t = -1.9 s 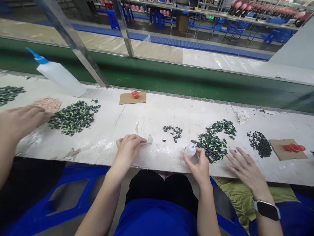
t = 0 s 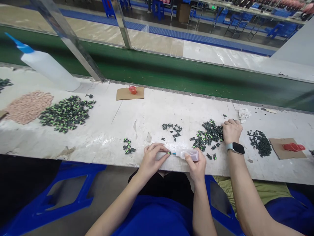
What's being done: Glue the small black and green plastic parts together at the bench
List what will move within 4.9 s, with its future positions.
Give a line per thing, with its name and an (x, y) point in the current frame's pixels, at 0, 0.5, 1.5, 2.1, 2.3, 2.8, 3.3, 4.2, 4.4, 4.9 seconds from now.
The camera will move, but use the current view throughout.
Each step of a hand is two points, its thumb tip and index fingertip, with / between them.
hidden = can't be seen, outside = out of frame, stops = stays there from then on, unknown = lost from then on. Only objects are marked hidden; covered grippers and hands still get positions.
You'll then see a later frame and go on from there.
small glue bottle with blue tip: (189, 155) (189, 155) (187, 146) stops
black and green plastic part: (170, 153) (169, 153) (169, 153) (169, 153) (170, 154) (175, 160) (178, 161) (187, 168) (201, 157) hidden
small black plastic piece: hidden hidden (167, 145) (180, 156) (178, 157) (177, 160) (179, 161) (188, 168) (202, 157) hidden
left hand: (168, 154)/(168, 152) (168, 154)/(168, 153) (164, 144)/(167, 146) (168, 153)/(170, 151) (169, 154)/(172, 154) (174, 160)/(177, 160) (177, 162)/(178, 161) (182, 165)/(188, 167) (176, 161)/(179, 152) (132, 140)/(130, 142)
right hand: (186, 152)/(191, 159) (210, 128)/(210, 131) (181, 152)/(199, 144) (183, 157)/(181, 157) (181, 158)/(179, 158) (179, 161)/(177, 161) (179, 163)/(181, 160) (185, 167)/(188, 162) (201, 158)/(206, 152) (184, 153)/(192, 140)

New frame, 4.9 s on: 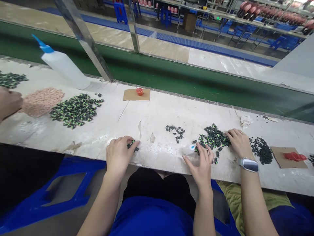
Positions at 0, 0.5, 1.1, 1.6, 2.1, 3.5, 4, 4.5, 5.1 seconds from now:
small glue bottle with blue tip: (189, 150) (193, 157) (189, 154) (188, 153) (188, 153) (192, 149) (191, 152) stops
black and green plastic part: hidden (167, 151) (170, 152) (170, 152) (170, 152) (170, 152) (169, 152) (169, 152) (173, 158)
small black plastic piece: hidden hidden hidden hidden hidden hidden (178, 152) (177, 158) (175, 159)
left hand: (136, 140)/(134, 142) (165, 152)/(168, 151) (167, 152)/(170, 149) (168, 152)/(170, 149) (168, 152)/(170, 149) (173, 134)/(176, 134) (174, 150)/(178, 152) (170, 155)/(172, 150) (171, 157)/(174, 159)
right hand: (186, 155)/(195, 144) (190, 159)/(193, 154) (189, 154)/(188, 155) (188, 152)/(186, 153) (186, 148)/(185, 153) (186, 148)/(196, 145) (187, 163)/(197, 161) (179, 160)/(177, 159) (176, 160)/(174, 160)

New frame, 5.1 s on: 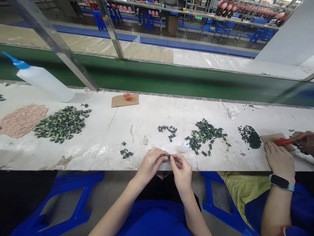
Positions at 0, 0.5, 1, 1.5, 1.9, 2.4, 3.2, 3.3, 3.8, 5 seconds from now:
small glue bottle with blue tip: (184, 147) (184, 147) (184, 147) (184, 147) (184, 147) (184, 147) (187, 154) (186, 153) (179, 150) (178, 151)
black and green plastic part: (168, 156) (169, 159) (173, 161) (175, 162) (176, 164) hidden hidden hidden hidden hidden
small black plastic piece: (169, 157) (170, 159) (174, 161) (177, 163) (177, 164) hidden hidden hidden hidden hidden
left hand: (166, 155)/(169, 156) (168, 160)/(171, 159) (171, 163)/(175, 162) (172, 165)/(175, 150) (172, 165)/(178, 149) (122, 140)/(127, 137) (161, 151)/(164, 151) (161, 152)/(164, 150) (161, 151)/(162, 148) (160, 151)/(162, 149)
right hand: (171, 158)/(169, 157) (173, 161)/(171, 161) (175, 163)/(176, 157) (176, 164)/(178, 159) (178, 166)/(180, 162) (206, 144)/(207, 137) (181, 155)/(184, 150) (181, 154)/(182, 151) (176, 148)/(177, 153) (176, 148)/(177, 154)

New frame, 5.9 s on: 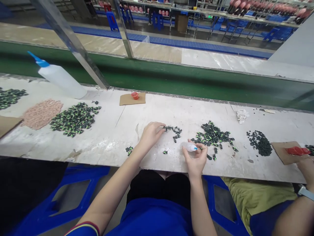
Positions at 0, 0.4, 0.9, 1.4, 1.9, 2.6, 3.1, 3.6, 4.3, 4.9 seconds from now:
black and green plastic part: (165, 152) (165, 152) (165, 152) (166, 153) (167, 155) (172, 158) (174, 159) (175, 162) (214, 151) hidden
small black plastic piece: hidden hidden (172, 137) (171, 152) (169, 154) (174, 158) (175, 159) (176, 162) (214, 151) hidden
left hand: (164, 130)/(167, 128) (166, 140)/(168, 139) (171, 136)/(172, 137) (168, 152)/(170, 151) (165, 154)/(169, 154) (169, 160)/(175, 158) (171, 162)/(176, 160) (173, 163)/(176, 162) (148, 150)/(150, 144) (158, 154)/(162, 155)
right hand: (184, 147)/(195, 146) (183, 143)/(190, 140) (185, 153)/(192, 149) (173, 154)/(172, 153) (170, 155)/(168, 154) (175, 160)/(173, 159) (176, 162)/(174, 162) (176, 163)/(178, 160) (210, 153)/(215, 148) (185, 151)/(190, 147)

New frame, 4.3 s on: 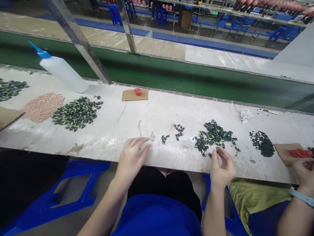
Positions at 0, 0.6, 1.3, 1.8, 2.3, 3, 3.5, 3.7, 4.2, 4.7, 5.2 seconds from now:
small glue bottle with blue tip: (190, 142) (193, 147) (191, 152) (188, 152) (188, 152) (188, 152) (197, 148) (194, 144) (188, 141) stops
black and green plastic part: hidden (163, 152) (170, 152) (170, 152) (170, 152) (170, 152) (170, 152) (170, 151) (170, 151) (171, 152) (173, 153)
small black plastic piece: hidden hidden hidden hidden hidden hidden hidden hidden (162, 140) (175, 151) (174, 152)
left hand: (151, 147)/(153, 141) (161, 151)/(165, 152) (167, 152)/(169, 150) (167, 152)/(169, 151) (167, 152)/(170, 151) (168, 152)/(170, 150) (168, 152)/(170, 150) (164, 142)/(165, 141) (164, 135)/(164, 138) (171, 151)/(173, 151) (169, 152)/(172, 152)
right hand: (213, 152)/(218, 147) (188, 149)/(193, 145) (190, 149)/(189, 153) (187, 148)/(186, 154) (187, 148)/(187, 154) (187, 148)/(188, 155) (194, 148)/(196, 148) (188, 145)/(199, 148) (185, 151)/(199, 150) (176, 153)/(176, 151) (176, 154)/(172, 151)

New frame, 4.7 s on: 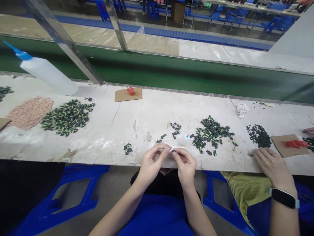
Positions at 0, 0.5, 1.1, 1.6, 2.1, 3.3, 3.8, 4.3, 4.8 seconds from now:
small glue bottle with blue tip: (184, 139) (184, 139) (184, 139) (184, 139) (184, 139) (193, 153) (181, 151) stops
black and green plastic part: (168, 151) (170, 152) (173, 155) (173, 158) (176, 159) hidden hidden hidden hidden
small black plastic piece: (172, 149) (171, 151) (174, 155) (175, 158) (178, 159) hidden hidden hidden hidden
left hand: (168, 150)/(170, 150) (166, 152)/(170, 151) (171, 156)/(174, 154) (172, 160)/(175, 157) (174, 162)/(178, 154) (161, 153)/(164, 146) (161, 152)/(162, 145) stops
right hand: (173, 152)/(173, 150) (173, 153)/(170, 150) (175, 157)/(172, 155) (174, 160)/(176, 156) (179, 160)/(178, 157) (187, 154)/(189, 149) (179, 148)/(178, 152) stops

